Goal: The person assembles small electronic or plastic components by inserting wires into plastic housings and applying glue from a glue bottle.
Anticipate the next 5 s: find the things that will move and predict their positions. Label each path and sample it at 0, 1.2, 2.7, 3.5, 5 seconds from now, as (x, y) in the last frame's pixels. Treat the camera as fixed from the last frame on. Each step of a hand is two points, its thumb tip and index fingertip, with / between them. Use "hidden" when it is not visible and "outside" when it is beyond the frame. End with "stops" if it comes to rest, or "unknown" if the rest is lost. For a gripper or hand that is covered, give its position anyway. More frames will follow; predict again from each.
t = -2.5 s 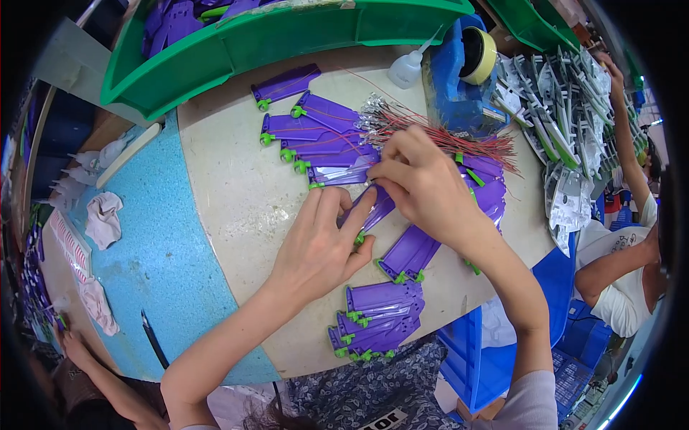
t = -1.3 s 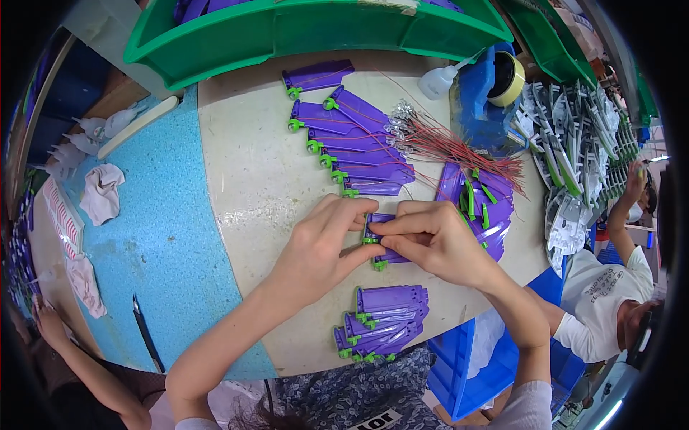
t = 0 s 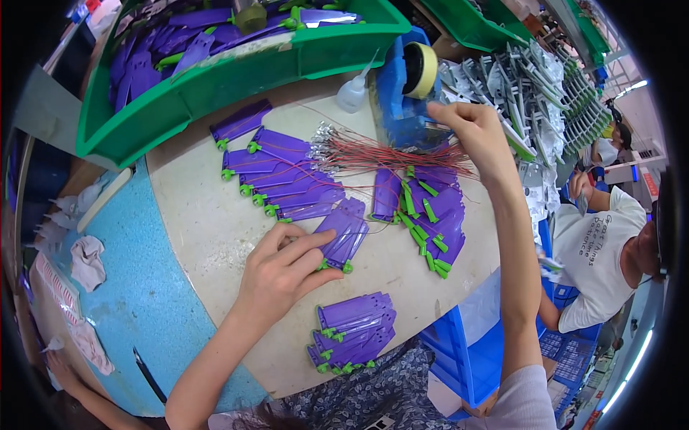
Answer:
purple plastic housing with green clip: (338, 224) (328, 231) (293, 220) stops
purple plastic housing with green clip: (348, 244) (348, 244) (333, 256) (336, 251) (333, 231)
left hand: (335, 278)/(311, 267) (330, 270)/(329, 247) (329, 275)/(321, 244) (333, 275)/(321, 237) (328, 279)/(313, 265)
right hand: (433, 104)/(438, 119) (363, 208)/(365, 203) (351, 253)/(345, 248) (335, 258)/(339, 253) (444, 139)/(446, 132)

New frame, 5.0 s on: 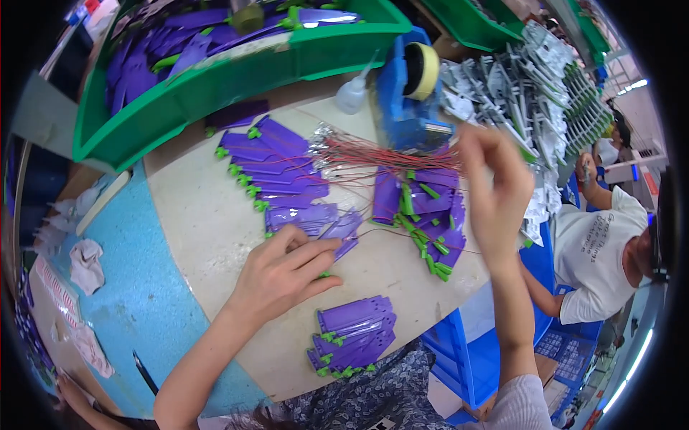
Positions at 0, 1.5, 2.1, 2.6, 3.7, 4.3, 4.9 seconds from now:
purple plastic housing with green clip: (340, 233) (322, 251) (320, 240) (318, 213) stops
purple plastic housing with green clip: (352, 315) (352, 315) (349, 288) (341, 259) (345, 242) stops
left hand: (334, 282)/(319, 268) (338, 271)/(322, 226) (333, 300)/(336, 285) (339, 284)/(326, 251) (342, 285)/(323, 274) (344, 282)/(322, 273) (345, 277)/(341, 218)
right hand: (455, 144)/(457, 136) (334, 254)/(341, 254) (360, 232)/(360, 225) (345, 272)/(340, 264) (363, 269)/(363, 264) (450, 117)/(453, 133) (361, 269)/(350, 268)

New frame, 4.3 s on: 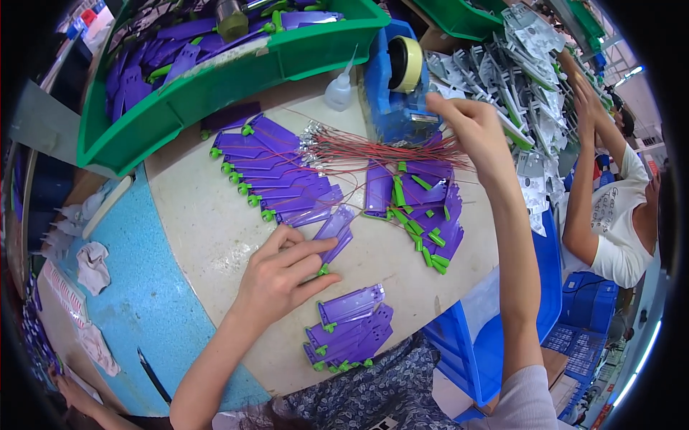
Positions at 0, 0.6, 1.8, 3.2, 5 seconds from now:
purple plastic housing with green clip: (334, 233) (331, 233) (311, 239) (291, 222) (291, 222)
purple plastic housing with green clip: (378, 188) (378, 188) (378, 188) (326, 262) (338, 244)
left hand: (333, 277)/(310, 270) (334, 272)/(324, 214) (319, 267)/(304, 229) (332, 282)/(312, 244) (335, 286)/(315, 279)
right hand: (427, 105)/(433, 122) (346, 264)/(336, 263) (324, 247)/(328, 242) (332, 263)/(328, 255) (434, 114)/(432, 134)

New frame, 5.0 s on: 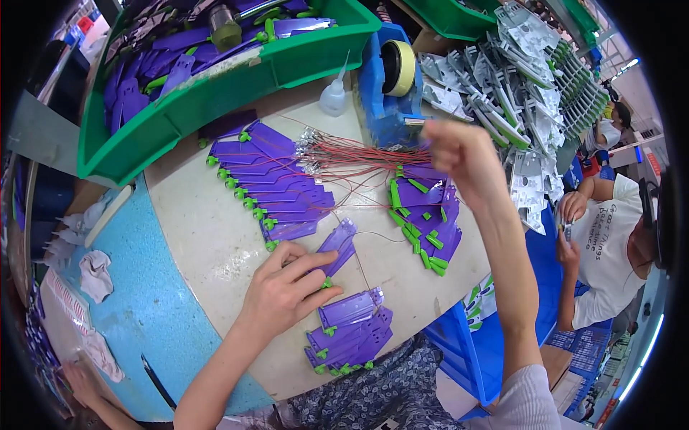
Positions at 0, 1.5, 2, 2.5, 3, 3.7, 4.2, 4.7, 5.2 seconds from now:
purple plastic housing with green clip: (336, 248) (303, 240) stops
purple plastic housing with green clip: (350, 309) (351, 307) (336, 258) (330, 266) (326, 266) (327, 253) stops
thin red wire with LED: hidden (314, 139) (328, 274) (328, 281) (324, 278) (334, 252) (362, 243) (353, 241) (354, 240)
left hand: (334, 290)/(314, 283) (344, 327)/(341, 310) (326, 286)/(314, 256) (329, 290)/(314, 255) (326, 292)/(313, 260) (331, 294)/(318, 284) (334, 296)/(312, 288) (334, 289)/(321, 236) (332, 289)/(321, 275)
right hand: (429, 117)/(427, 137) (321, 136)/(323, 135) (340, 284)/(345, 276) (338, 286)/(329, 280) (343, 285)/(332, 280) (339, 253)/(345, 249) (424, 98)/(427, 113) (349, 280)/(336, 276) (342, 276)/(329, 263)

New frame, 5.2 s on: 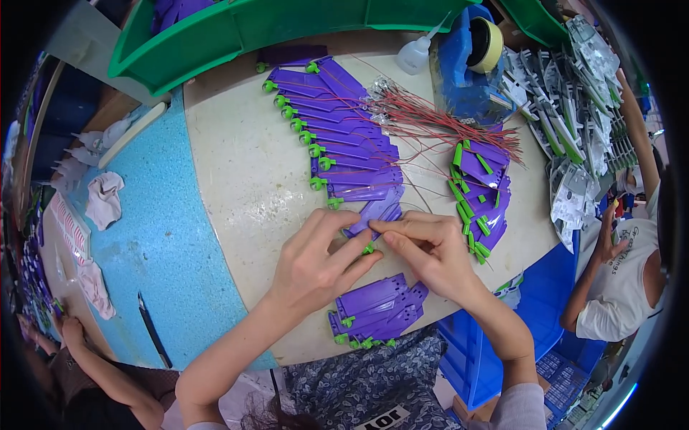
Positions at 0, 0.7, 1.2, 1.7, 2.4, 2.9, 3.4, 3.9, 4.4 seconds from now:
purple plastic housing with green clip: (375, 218) (360, 202) (347, 190) stops
purple plastic housing with green clip: (371, 296) (371, 296) (367, 236) (376, 231) (374, 224) (381, 211) stops
left hand: (370, 253)/(365, 235) (353, 233)/(343, 206) (357, 262)/(355, 242) (368, 255)/(363, 210) (367, 260)/(355, 236) (365, 261)/(357, 244) (366, 264)/(340, 253) (363, 258)/(371, 216) (369, 257)/(368, 221)
right hand: (386, 241)/(374, 224) (387, 179)/(387, 180) (434, 80)/(438, 44) (370, 230)/(366, 219) (376, 246)/(368, 241) (407, 206)/(410, 188) (503, 110)/(492, 121) (469, 153)/(471, 171) (381, 242)/(369, 232)

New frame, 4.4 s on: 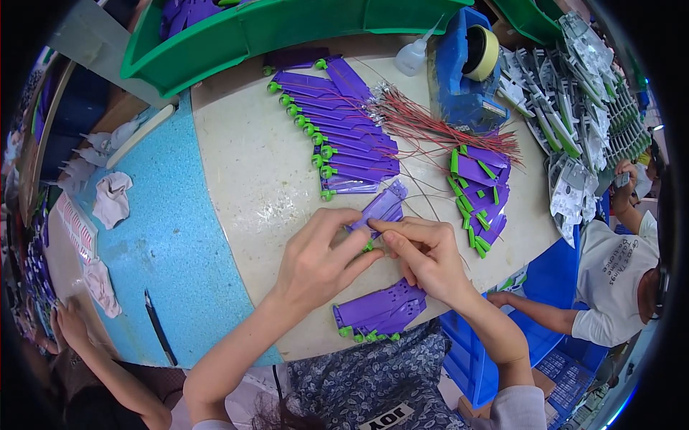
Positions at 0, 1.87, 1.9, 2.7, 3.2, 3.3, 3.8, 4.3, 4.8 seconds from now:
purple plastic housing with green clip: (380, 210) (350, 211) (351, 213) (358, 186) stops
purple plastic housing with green clip: (369, 305) (369, 305) (369, 305) (380, 227) (381, 213) stops
left hand: (373, 253)/(371, 218) (339, 240)/(341, 218) (330, 242)/(330, 220) (375, 254)/(365, 208) (374, 254)/(358, 240) (372, 255)/(357, 243) (371, 256)/(383, 213) (373, 252)/(381, 197) (372, 251)/(372, 232)
right hand: (384, 238)/(372, 229) (399, 78)/(405, 67) (393, 58)/(405, 41) (383, 250)/(373, 240) (388, 222)/(395, 222) (392, 221)/(399, 219) (489, 84)/(490, 99) (426, 224)/(415, 225) (396, 230)/(395, 218)

